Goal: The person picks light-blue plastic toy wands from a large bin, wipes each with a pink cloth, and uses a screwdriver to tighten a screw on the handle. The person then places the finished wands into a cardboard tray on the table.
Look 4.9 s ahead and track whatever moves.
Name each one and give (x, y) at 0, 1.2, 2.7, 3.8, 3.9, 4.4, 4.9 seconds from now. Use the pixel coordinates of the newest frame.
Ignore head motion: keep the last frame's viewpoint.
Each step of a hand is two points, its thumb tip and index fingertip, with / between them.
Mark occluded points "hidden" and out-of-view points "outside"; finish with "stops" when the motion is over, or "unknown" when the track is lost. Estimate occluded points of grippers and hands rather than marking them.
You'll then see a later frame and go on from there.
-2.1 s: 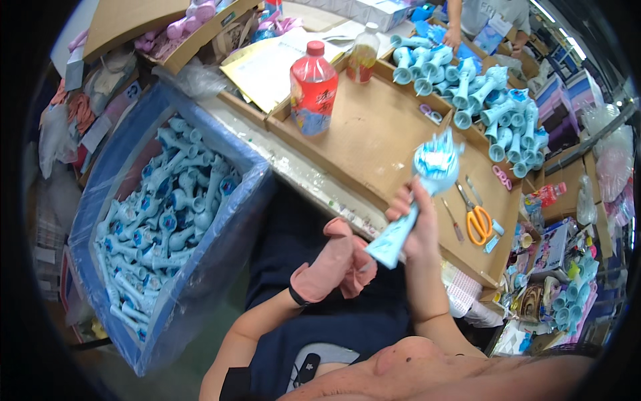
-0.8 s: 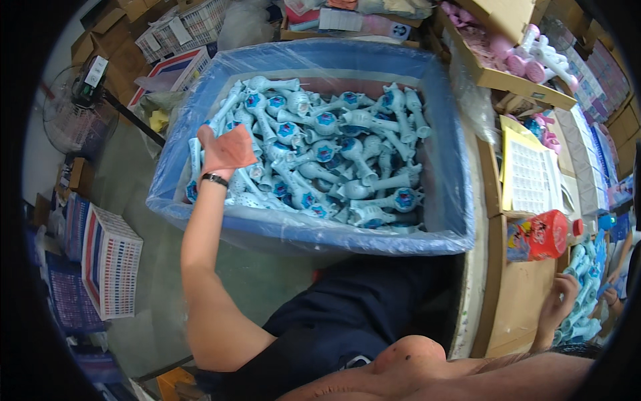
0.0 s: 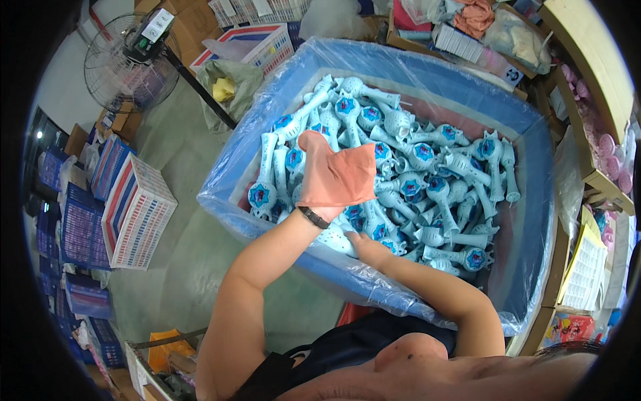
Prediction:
pink cloth: (338, 174) (476, 366) (484, 378) (465, 393) outside (445, 380) (463, 397)
light-blue toy wand: (340, 241) (472, 400) outside outside outside outside outside
left hand: (315, 135)/(342, 150) (505, 366)/(506, 368) (499, 396)/(496, 389) outside/(497, 397) outside (454, 388)/(465, 384) outside/(505, 393)
right hand: (353, 258)/(352, 236) (412, 394)/(422, 385) outside (430, 381)/(442, 380) (434, 379)/(444, 379) (434, 382)/(444, 384) (424, 391)/(434, 383)

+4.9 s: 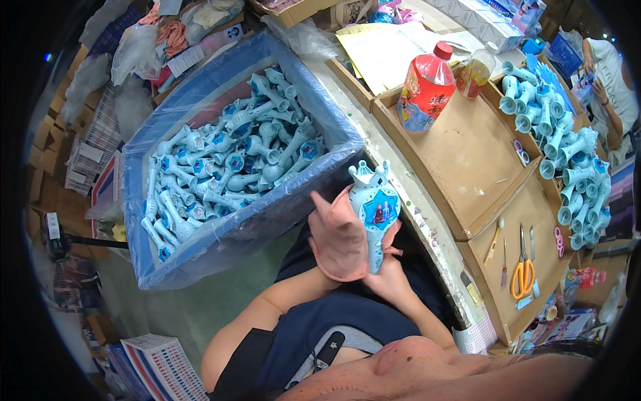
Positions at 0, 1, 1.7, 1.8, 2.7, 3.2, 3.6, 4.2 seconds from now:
pink cloth: (339, 237) (361, 261) (352, 274) (357, 268) (366, 256) (367, 263) (366, 250) (367, 241)
light-blue toy wand: (375, 221) (416, 255) (431, 237) (427, 235) (424, 222) (421, 225) (417, 223) (470, 213)
left hand: (393, 223)/(381, 193) (388, 240)/(397, 233) (381, 282)/(392, 273) (387, 269)/(397, 263) (389, 276)/(385, 270) (396, 292)/(399, 278) (403, 243)/(403, 243) (382, 218)/(402, 235)
right hand: (358, 267)/(364, 253) (421, 258)/(416, 246) (464, 203)/(467, 182) (455, 203)/(458, 182) (448, 223)/(439, 204) (462, 218)/(416, 204) (415, 232)/(404, 224) (473, 218)/(456, 206)

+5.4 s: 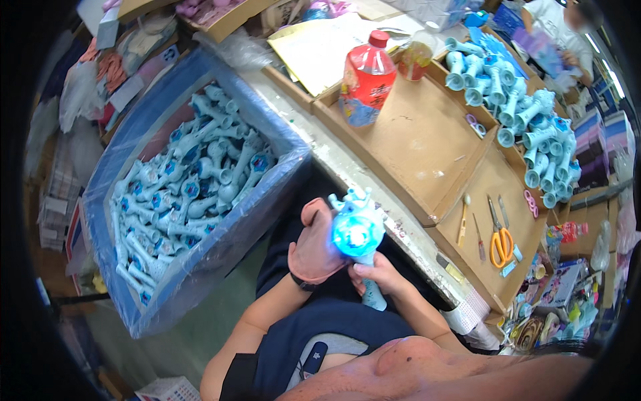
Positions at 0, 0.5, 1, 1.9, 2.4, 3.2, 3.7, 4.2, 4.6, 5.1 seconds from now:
pink cloth: (314, 244) (303, 222) (210, 240) (196, 250) (189, 255) (157, 223) (159, 221) (161, 214) (248, 210) (262, 238)
light-blue toy wand: (362, 246) (361, 251) (535, 102) (526, 95) (516, 84) hidden hidden hidden hidden hidden
light-blue toy wand: hidden hidden hidden hidden hidden (221, 187) (207, 170) (270, 183) (297, 220) (301, 199)
left hand: (354, 236)/(343, 224) (302, 190)/(342, 194) (239, 178)/(259, 169) (394, 154)/(397, 141) (189, 229)/(182, 215) (135, 199)/(165, 188) (173, 210)/(159, 199) (175, 200)/(166, 196) (258, 183)/(275, 188) (280, 177)/(298, 179)
right hand: (352, 268)/(349, 267) (383, 297)/(382, 276) (522, 103)/(526, 110) (517, 126)/(518, 123) (511, 112)/(514, 99) (238, 183)/(233, 182) (213, 165)/(218, 164) (280, 233)/(285, 216) (319, 260)/(321, 238) (313, 241)/(325, 227)

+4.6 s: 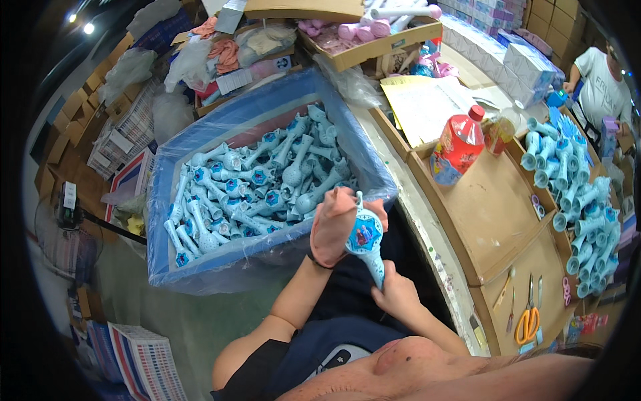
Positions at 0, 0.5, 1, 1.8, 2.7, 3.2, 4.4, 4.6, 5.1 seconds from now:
pink cloth: (335, 223) (339, 249) (353, 253) (365, 245) (355, 252) (368, 269) (361, 253) (363, 257) (376, 281)
light-blue toy wand: (369, 247) (377, 231) (375, 252) (389, 289) (403, 274) (404, 285) (389, 250) (385, 249) (418, 274)
left hand: (353, 204)/(364, 212) (374, 205)/(386, 211) (375, 213)/(404, 219) (386, 236)/(396, 242) (387, 245)/(400, 218) (413, 267)/(426, 245) (368, 224)/(409, 226) (383, 244)/(404, 224) (407, 292)/(409, 283)
right hand: (370, 288)/(379, 270) (370, 271)/(385, 263) (360, 294)/(364, 286) (390, 329)/(405, 318) (394, 302)/(408, 291) (403, 284)/(411, 279) (397, 299)/(375, 302) (406, 291)/(380, 300) (448, 259)/(457, 234)

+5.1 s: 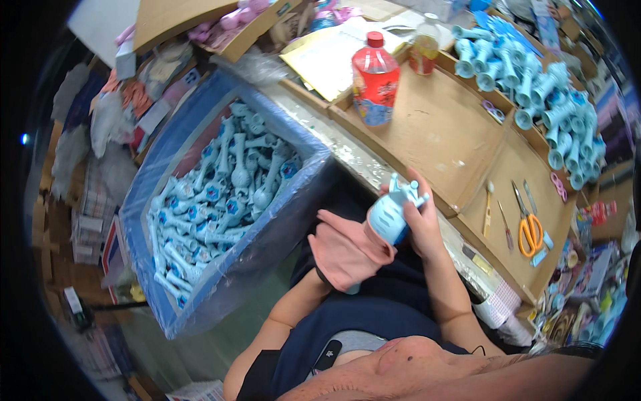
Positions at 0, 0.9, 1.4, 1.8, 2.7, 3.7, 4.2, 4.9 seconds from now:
pink cloth: (347, 249) (357, 263) (354, 259) (352, 254) (359, 255) (350, 237) (344, 232) (341, 227)
light-blue toy wand: (384, 227) (403, 210) (402, 203) (397, 199) (457, 184) (573, 113) (550, 68) (532, 56)
left hand: (382, 247)/(381, 238) (380, 274)/(395, 266) (396, 259)/(395, 255) (386, 237)/(396, 244) (376, 234)/(396, 248) (379, 225)/(369, 236) (367, 216)/(368, 222) (360, 217)/(346, 215)
right hand: (405, 202)/(409, 171) (434, 152)/(413, 141) (430, 191)/(390, 178) (395, 216)/(377, 203) (458, 180)/(452, 186) (567, 103)/(566, 110) (543, 73)/(555, 72) (364, 79)/(404, 53)

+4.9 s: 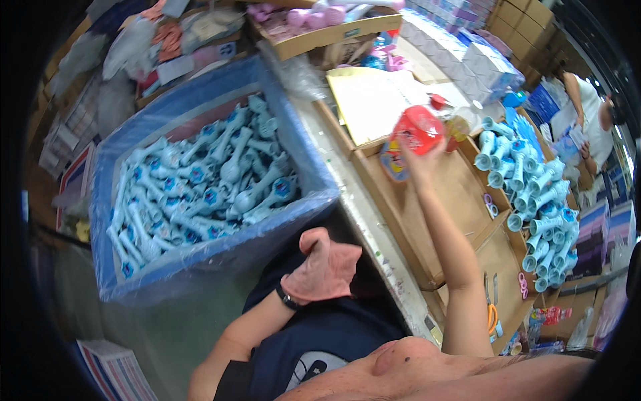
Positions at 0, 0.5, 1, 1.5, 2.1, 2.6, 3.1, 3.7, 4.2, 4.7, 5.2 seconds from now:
pink cloth: (324, 267) (317, 259) (310, 249) (191, 218) (170, 218) (168, 215) (189, 218) (291, 239) (295, 241) (311, 253) (315, 251)
light-blue toy wand: (256, 190) (256, 190) (256, 190) (256, 190) (252, 195) (249, 189) (310, 196) (323, 272) (329, 240) (337, 262) (341, 294)
large red-labelled plastic bottle: (413, 140) (398, 204) (398, 205) (431, 142) (422, 144) stops
left hand: (344, 263)/(333, 259) (348, 254)/(340, 235) (323, 241)/(318, 235) (206, 205)/(201, 194) (164, 197)/(179, 193) (184, 205)/(175, 212) (182, 192)/(203, 193) (314, 227)/(345, 240) (284, 199)/(331, 197) (310, 221)/(357, 248) (349, 244)/(347, 255)
right hand: (396, 137)/(440, 128) (393, 226)/(369, 228) (399, 216)/(395, 194) (423, 138)/(454, 137) (273, 190)/(271, 185) (288, 200)/(292, 188) (306, 270)/(322, 234) (317, 315)/(320, 301) (317, 287)/(335, 282) (314, 313)/(315, 305) (347, 334)/(359, 322)

